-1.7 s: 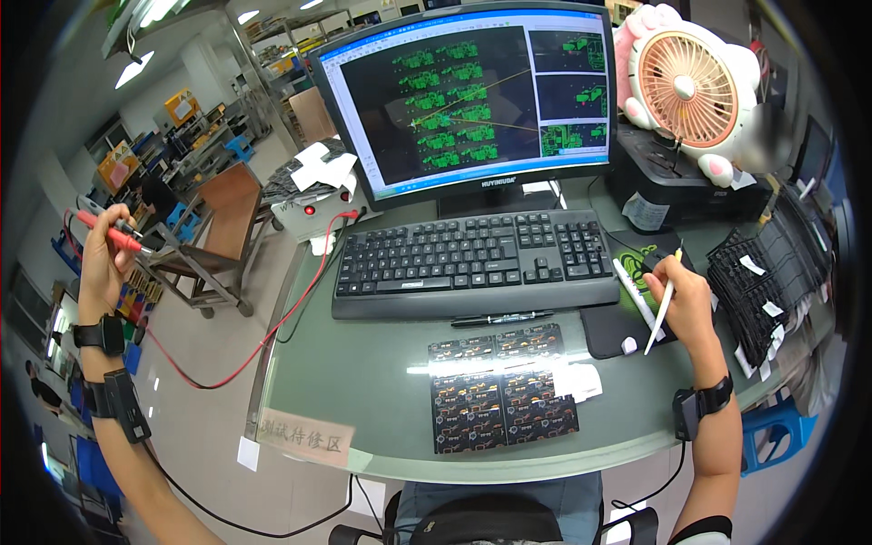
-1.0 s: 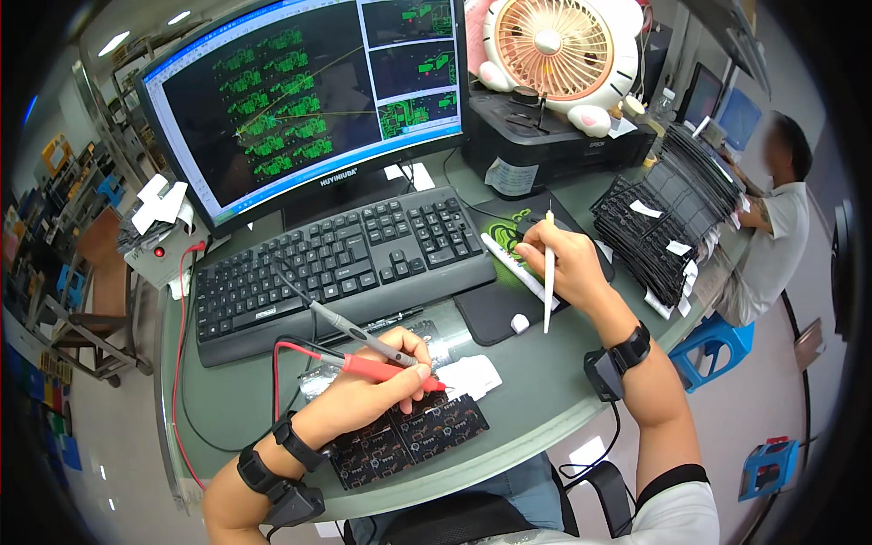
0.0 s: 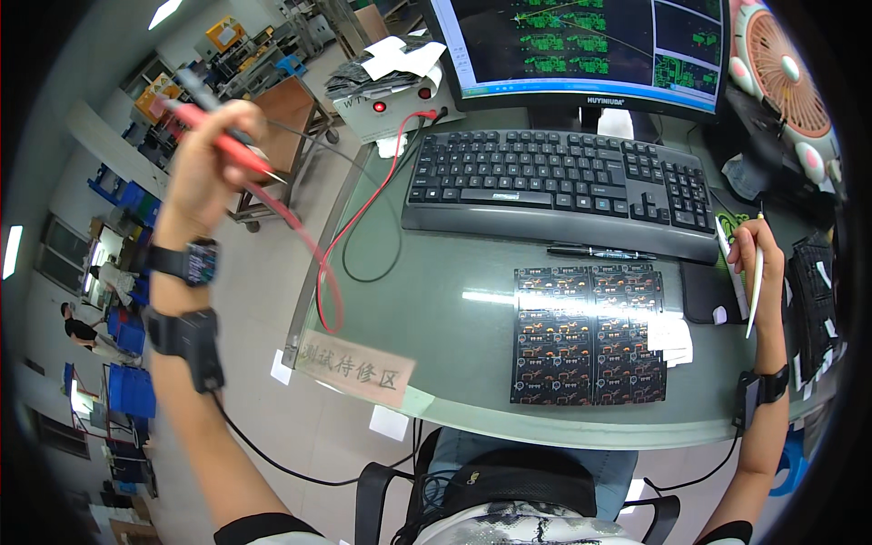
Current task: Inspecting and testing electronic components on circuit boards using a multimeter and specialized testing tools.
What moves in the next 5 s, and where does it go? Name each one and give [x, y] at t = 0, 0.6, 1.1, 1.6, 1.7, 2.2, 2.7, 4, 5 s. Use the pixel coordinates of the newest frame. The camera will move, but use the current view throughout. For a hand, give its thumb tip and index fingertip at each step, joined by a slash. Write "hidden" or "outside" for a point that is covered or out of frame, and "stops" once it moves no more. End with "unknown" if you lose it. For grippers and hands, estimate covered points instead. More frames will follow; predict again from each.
red test probe: [222, 142] [384, 166] [592, 264] [602, 300] [601, 300] [598, 307] [604, 302] stops
gray test probe: [208, 104] [362, 136] [584, 232] [592, 259] [592, 258] [593, 269] [603, 266] stops
white-handled craft knife: [756, 277] [751, 283] [744, 281] [743, 289] [743, 289] [750, 256] [714, 230] [731, 228] [701, 214]
left hand: [231, 104]/[235, 126] [383, 112]/[407, 137] [632, 272]/[623, 273] [636, 318]/[630, 309] [636, 317]/[629, 308] [633, 329]/[624, 315] [639, 325]/[629, 317] [635, 318]/[628, 309] [636, 317]/[630, 310]
right hand: [743, 228]/[738, 238] [738, 234]/[735, 241] [726, 241]/[728, 243] [723, 248]/[725, 252] [722, 247]/[725, 251] [728, 211]/[725, 212] [698, 197]/[700, 195] [711, 188]/[711, 193] [680, 187]/[682, 183]

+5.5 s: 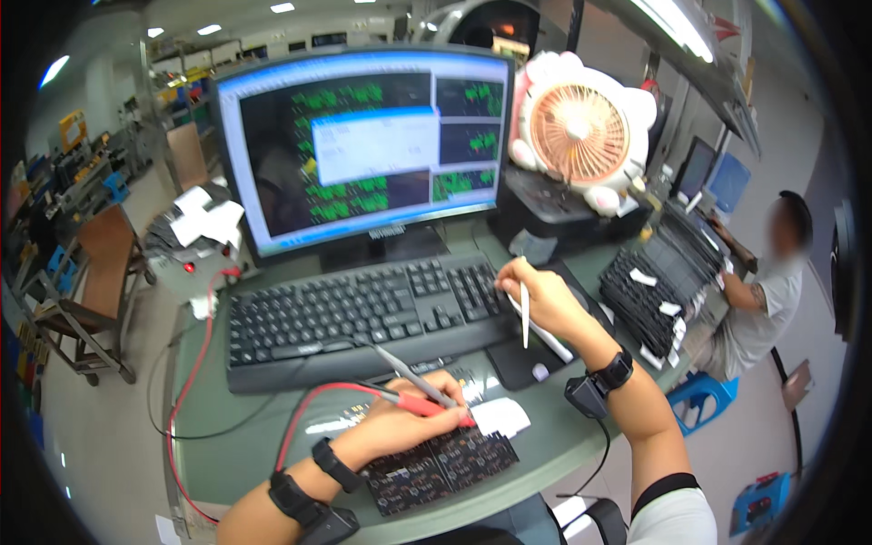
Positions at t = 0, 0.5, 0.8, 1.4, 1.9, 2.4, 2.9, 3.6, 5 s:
red test probe: [428, 409] [424, 412] [424, 412] [429, 409] [363, 379] [304, 380] [333, 411] [353, 415] [408, 414]
gray test probe: [416, 379] [406, 381] [408, 383] [412, 377] [328, 348] [283, 350] [319, 378] [342, 375] [398, 367]
white-handled craft knife: [525, 305] [536, 325] [543, 321] [538, 328] [535, 331] [538, 337] [521, 353] [497, 374] [453, 387]
left hand: [466, 412]/[457, 408] [466, 417]/[456, 411] [465, 417]/[456, 412] [466, 413]/[458, 410] [399, 364]/[401, 371] [312, 360]/[333, 366] [346, 386]/[374, 405] [370, 393]/[393, 415] [431, 401]/[435, 415]
right hand: [507, 282]/[509, 278] [520, 300]/[520, 296] [525, 296]/[525, 287] [520, 305]/[521, 298] [516, 309]/[517, 303] [515, 318]/[516, 310] outside [480, 404]/[479, 371] [408, 392]/[409, 379]

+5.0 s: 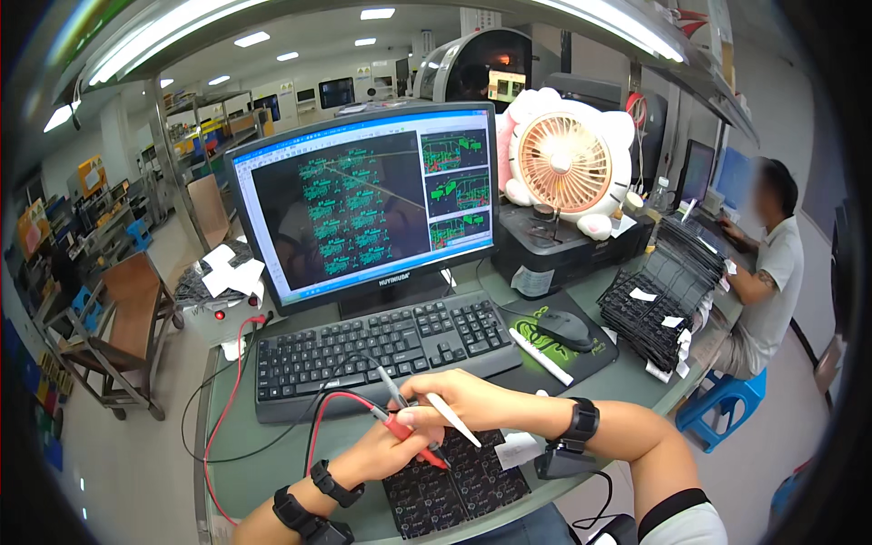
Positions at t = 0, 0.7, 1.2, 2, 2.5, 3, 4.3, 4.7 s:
red test probe: [411, 440] [401, 446] [392, 440] [395, 424] [383, 424] [390, 437] [401, 438] [390, 439]
gray test probe: [399, 398] [498, 376] [493, 373] [497, 381] [503, 383] [503, 386] [509, 398] [503, 390]
white-handled craft knife: [447, 413] [528, 385] [513, 400] [520, 397] [515, 401] stops
left hand: [431, 427]/[437, 440] [422, 427]/[425, 447] [415, 419]/[418, 443] [417, 408]/[425, 430] [418, 419]/[417, 424] [426, 435]/[415, 428] [432, 435]/[422, 430] [425, 436]/[412, 429]
right hand: [405, 418]/[409, 408] [477, 389]/[479, 400] [466, 404]/[477, 399] [471, 409]/[479, 405] [470, 413]/[482, 404] [469, 420]/[481, 408] [472, 427]/[483, 416] [468, 419]/[480, 408]

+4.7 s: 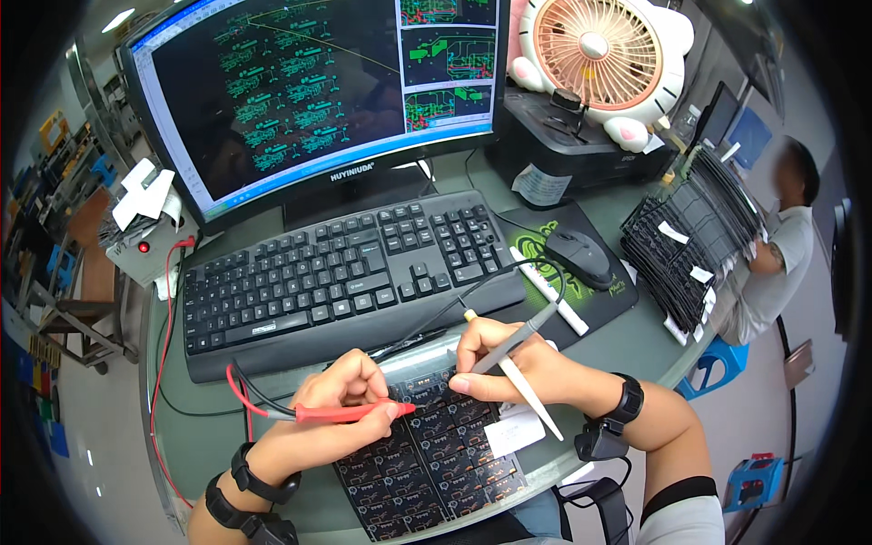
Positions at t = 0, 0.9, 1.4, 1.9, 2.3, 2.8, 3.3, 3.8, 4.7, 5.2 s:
red test probe: [346, 414] [352, 422] [353, 419] [364, 414] [356, 403] [343, 408] [347, 412] [349, 417] [337, 412] [341, 422]
gray test probe: [503, 349] [508, 356] [504, 357] [505, 356] [505, 353] [507, 352] [504, 350] [504, 352] [516, 354] [317, 373]
left hand: [393, 411]/[376, 398] [399, 415]/[379, 403] [401, 414]/[381, 402] [407, 412]/[390, 401] [400, 403]/[384, 393] [395, 403]/[377, 395] [398, 405]/[379, 396] [399, 409]/[378, 398] [389, 411]/[376, 403] [395, 428]/[401, 447]
right hand: [453, 389]/[469, 372] [455, 398]/[469, 380] [451, 399]/[466, 381] [453, 397]/[468, 380] [454, 393]/[469, 376] [452, 395]/[467, 377] [449, 394]/[465, 373] [449, 396]/[466, 376] [456, 400]/[476, 382] [433, 403]/[410, 369]

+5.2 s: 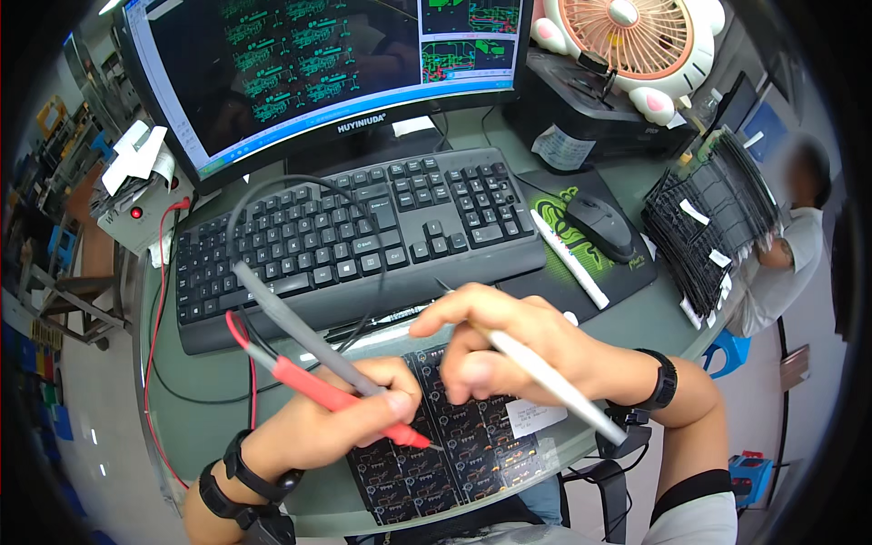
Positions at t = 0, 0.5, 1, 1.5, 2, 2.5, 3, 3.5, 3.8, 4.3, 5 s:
red test probe: [341, 401] [339, 443] [340, 452] [346, 444] [349, 444] [350, 443] [340, 416] [255, 356] [228, 328] [279, 325] [370, 440]
gray test probe: [313, 343] [354, 398] [363, 414] [372, 406] [375, 405] [378, 405] [353, 361] [228, 295] [201, 283] [282, 250] hidden
white-handled craft knife: [538, 368] [547, 390] [532, 393] [523, 391] [519, 390] [518, 395] [605, 408] [585, 519] [771, 413] [718, 309] [565, 318]
left hand: [402, 407]/[407, 427] [399, 465]/[418, 480] [398, 469]/[419, 483] [401, 467]/[421, 480] [405, 468]/[422, 479] [406, 465]/[422, 478] [396, 439]/[387, 456] [263, 319]/[284, 356] [237, 288]/[253, 319] [309, 312]/[305, 342] [305, 430]/[302, 438]
right hand: [450, 381]/[420, 338] [485, 412]/[474, 394] [475, 411]/[476, 387] [471, 406]/[484, 389] [469, 407]/[483, 388] [466, 409]/[482, 388] [518, 403]/[501, 376] [530, 477]/[517, 467] [719, 320]/[737, 294] [681, 257]/[697, 255] [679, 309]/[679, 300]

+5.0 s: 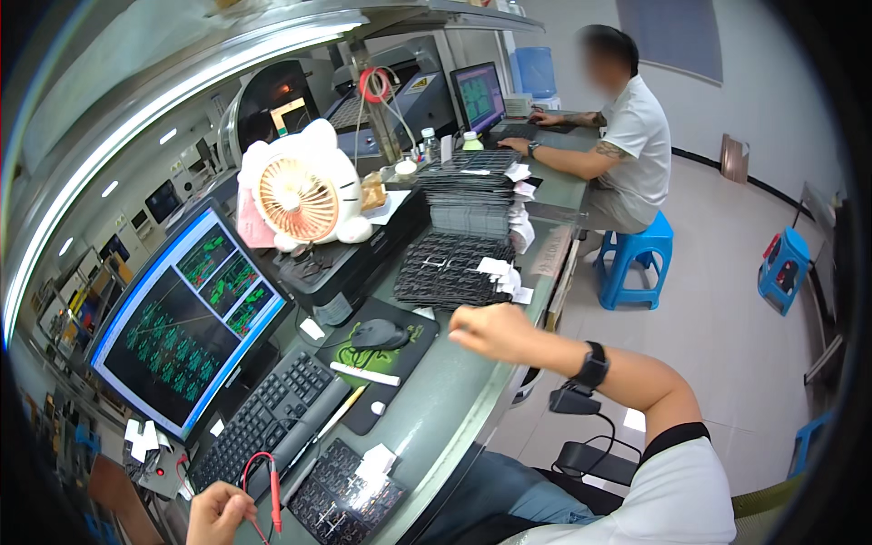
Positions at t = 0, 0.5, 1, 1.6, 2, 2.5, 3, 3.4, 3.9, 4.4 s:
stack of black circuit boards: [454, 270] [454, 270] [453, 282] [454, 286] [459, 283] [499, 301] [530, 313] [529, 316] [527, 325] [499, 292]
left hand: [241, 493]/[251, 504] [394, 273]/[378, 273] [422, 256]/[412, 254] [420, 260]/[406, 264] [425, 260]/[425, 274] [465, 275]/[446, 279] [481, 303]/[453, 306] [498, 285]/[494, 291] [501, 300]/[481, 312] [475, 292]/[462, 274]
right hand: [454, 338]/[457, 329] [531, 280]/[528, 268] [542, 296]/[540, 277] [532, 286]/[534, 273] [503, 298]/[513, 283] [571, 299]/[565, 286] [585, 311]/[563, 316] [586, 301]/[560, 313] [553, 307]/[544, 309] [526, 286]/[524, 260]

